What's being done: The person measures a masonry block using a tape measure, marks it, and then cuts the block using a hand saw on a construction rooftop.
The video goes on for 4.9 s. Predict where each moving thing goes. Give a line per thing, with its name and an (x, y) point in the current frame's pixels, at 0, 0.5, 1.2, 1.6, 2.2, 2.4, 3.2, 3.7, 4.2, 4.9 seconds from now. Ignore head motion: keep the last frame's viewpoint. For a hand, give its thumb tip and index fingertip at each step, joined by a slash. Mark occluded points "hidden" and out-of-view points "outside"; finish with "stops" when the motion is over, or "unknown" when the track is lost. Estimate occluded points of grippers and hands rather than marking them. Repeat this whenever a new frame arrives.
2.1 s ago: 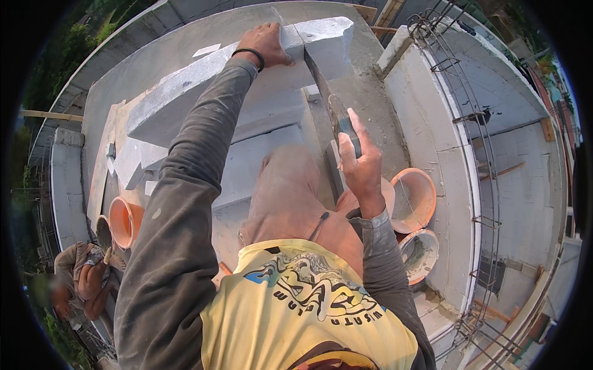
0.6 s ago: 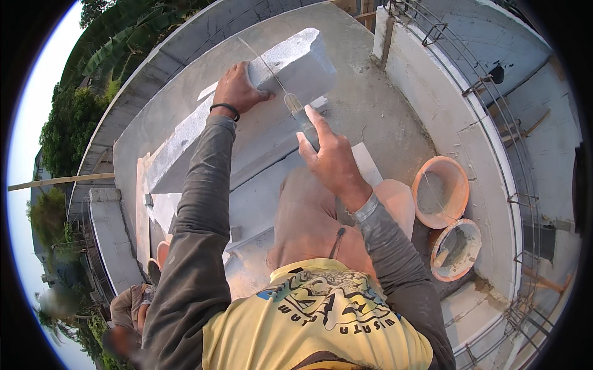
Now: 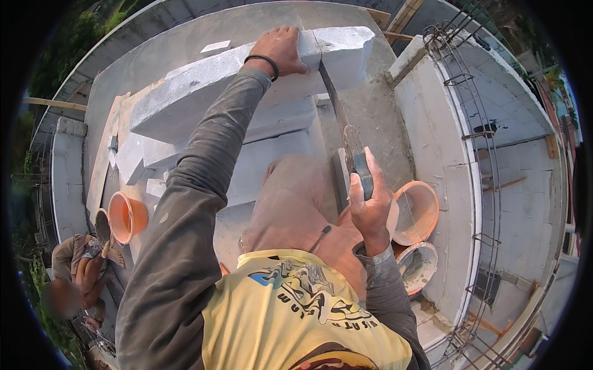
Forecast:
hand saw with dark handle: (343, 120) (341, 90) (341, 117) (337, 98) (349, 131) (331, 78) (338, 84) (326, 87) (337, 126) (323, 72)
large white masonry block: (222, 92) (226, 90) (221, 93) (221, 94) (222, 93) (220, 90) (230, 88) (235, 76) (233, 77) (239, 77)
left hand: (307, 68)/(297, 33) (310, 64)/(298, 30) (303, 70)/(291, 35) (307, 68)/(298, 36) (306, 63)/(298, 34) (301, 57)/(293, 28) (313, 60)/(303, 25) (295, 49)/(288, 22) (293, 53)/(286, 25) (295, 45)/(286, 21)
right hand: (351, 158)/(368, 134) (354, 126)/(366, 105) (351, 152)/(364, 128) (347, 130)/(358, 109) (361, 161)/(372, 137) (342, 117)/(351, 97) (342, 106)/(353, 88) (333, 134)/(348, 110) (346, 165)/(358, 142) (337, 111)/(347, 95)

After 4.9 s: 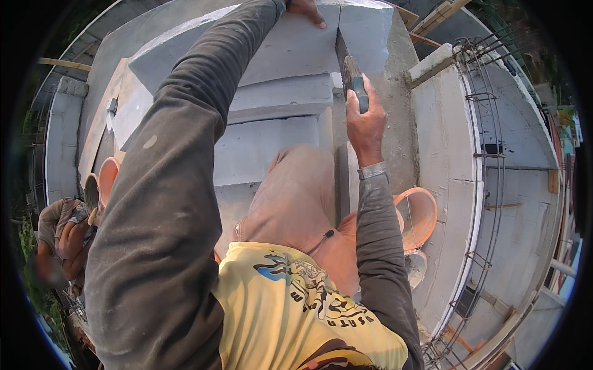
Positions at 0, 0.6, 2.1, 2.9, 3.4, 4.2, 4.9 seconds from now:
hand saw with dark handle: (347, 61) (354, 127) (350, 117) (350, 77) (345, 70) (349, 87) (349, 136)
large white masonry block: (250, 51) (243, 59) (233, 69) (243, 67) (229, 63) (251, 54) (256, 55)
left hand: (319, 27)/(312, 1) (316, 46)/(316, 9) (347, 43)/(333, 15) (344, 48)/(332, 16) (346, 41)/(338, 9) (354, 48)/(349, 18) (352, 42)/(351, 14)
right hand: (354, 105)/(367, 89) (349, 164)/(370, 138) (352, 160)/(367, 140) (347, 103)/(359, 91) (351, 105)/(362, 91) (340, 134)/(358, 117) (350, 184)/(371, 161)

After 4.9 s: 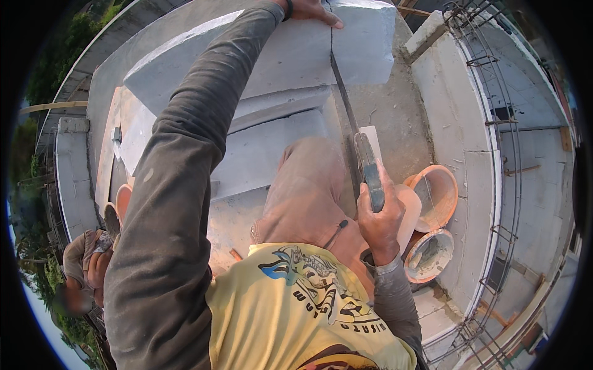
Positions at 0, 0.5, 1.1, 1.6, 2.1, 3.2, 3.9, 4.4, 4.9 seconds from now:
hand saw with dark handle: (353, 125) (353, 105) (348, 86) (347, 120) (353, 147) (349, 136) (352, 109) (373, 136) (376, 121)
large white masonry block: (246, 60) (254, 58) (258, 63) (251, 65) (248, 61) (266, 62) (249, 86) (230, 77) (256, 80)
left hand: (337, 27)/outside (341, 24)/outside (342, 22)/(339, 3) (333, 21)/(329, 2) (329, 18)/(324, 0) (338, 35)/(334, 14) (342, 50)/(333, 16) (339, 43)/(329, 14) (340, 44)/(340, 7)
right hand: (362, 173)/(379, 146) (361, 147)/(377, 123) (336, 132)/(357, 111) (346, 171)/(364, 148) (351, 190)/(373, 166) (347, 189)/(368, 162) (355, 152)/(372, 129) (392, 183)/(404, 155) (385, 165)/(393, 148)

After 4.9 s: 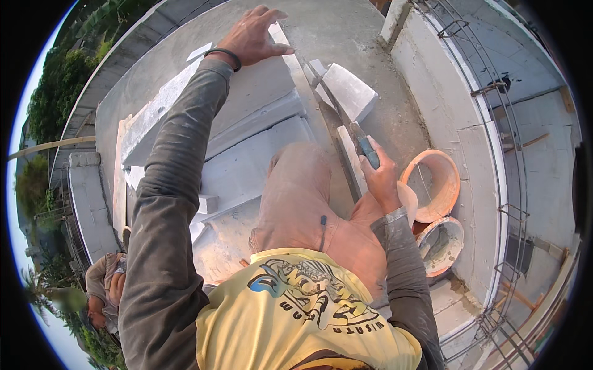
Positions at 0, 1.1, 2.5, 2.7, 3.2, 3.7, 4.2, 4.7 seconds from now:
hand saw with dark handle: (343, 115) (295, 71) (289, 68) (292, 73) (297, 72) (300, 72) (290, 82) (291, 68)
large white masonry block: (218, 102) (229, 72) (219, 78) (222, 75) (226, 71) (204, 79) (222, 75) (205, 84)
left hand: (286, 50)/(279, 14) (265, 81)/(247, 43) (244, 34)/(236, 35) (242, 33)/(234, 32) (244, 35)/(232, 29) (264, 84)/(241, 41) (260, 89)/(243, 43) (252, 95)/(236, 43)
right hand: (360, 157)/(367, 138) (325, 145)/(330, 110) (312, 134)/(317, 98) (317, 132)/(321, 95) (322, 132)/(331, 104) (328, 137)/(335, 101) (319, 137)/(323, 103) (323, 125)/(327, 103)

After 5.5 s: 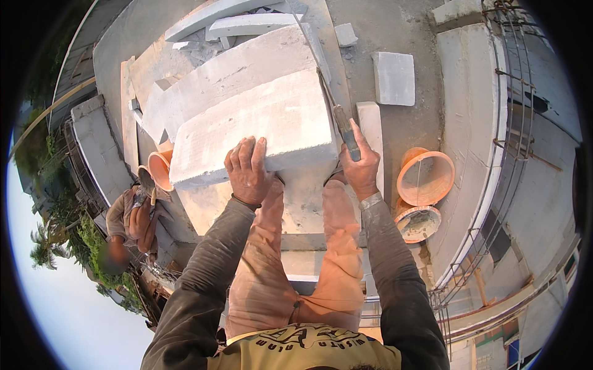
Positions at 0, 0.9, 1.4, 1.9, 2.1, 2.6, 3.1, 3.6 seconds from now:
hand saw with dark handle: (328, 91) (337, 93) (249, 84) (249, 84) (249, 84) (249, 84) hidden hidden
large white masonry block: (255, 129) (239, 121) (156, 207) (193, 242) (200, 258) (211, 265) (181, 262) (168, 246)
left hand: (267, 160)/(261, 141) (228, 157)/(207, 118) (163, 227)/(148, 217) (167, 260)/(175, 255) (178, 279)/(188, 271) (203, 284)/(219, 279) (180, 278)/(193, 271) (172, 258)/(183, 257)
right hand: (344, 152)/(352, 126) (341, 144)/(355, 112) (251, 167)/(260, 146) (224, 210)/(242, 209) (209, 217)/(228, 209) (193, 231)/(213, 217) (156, 238)/(167, 228) (149, 226)/(160, 218)

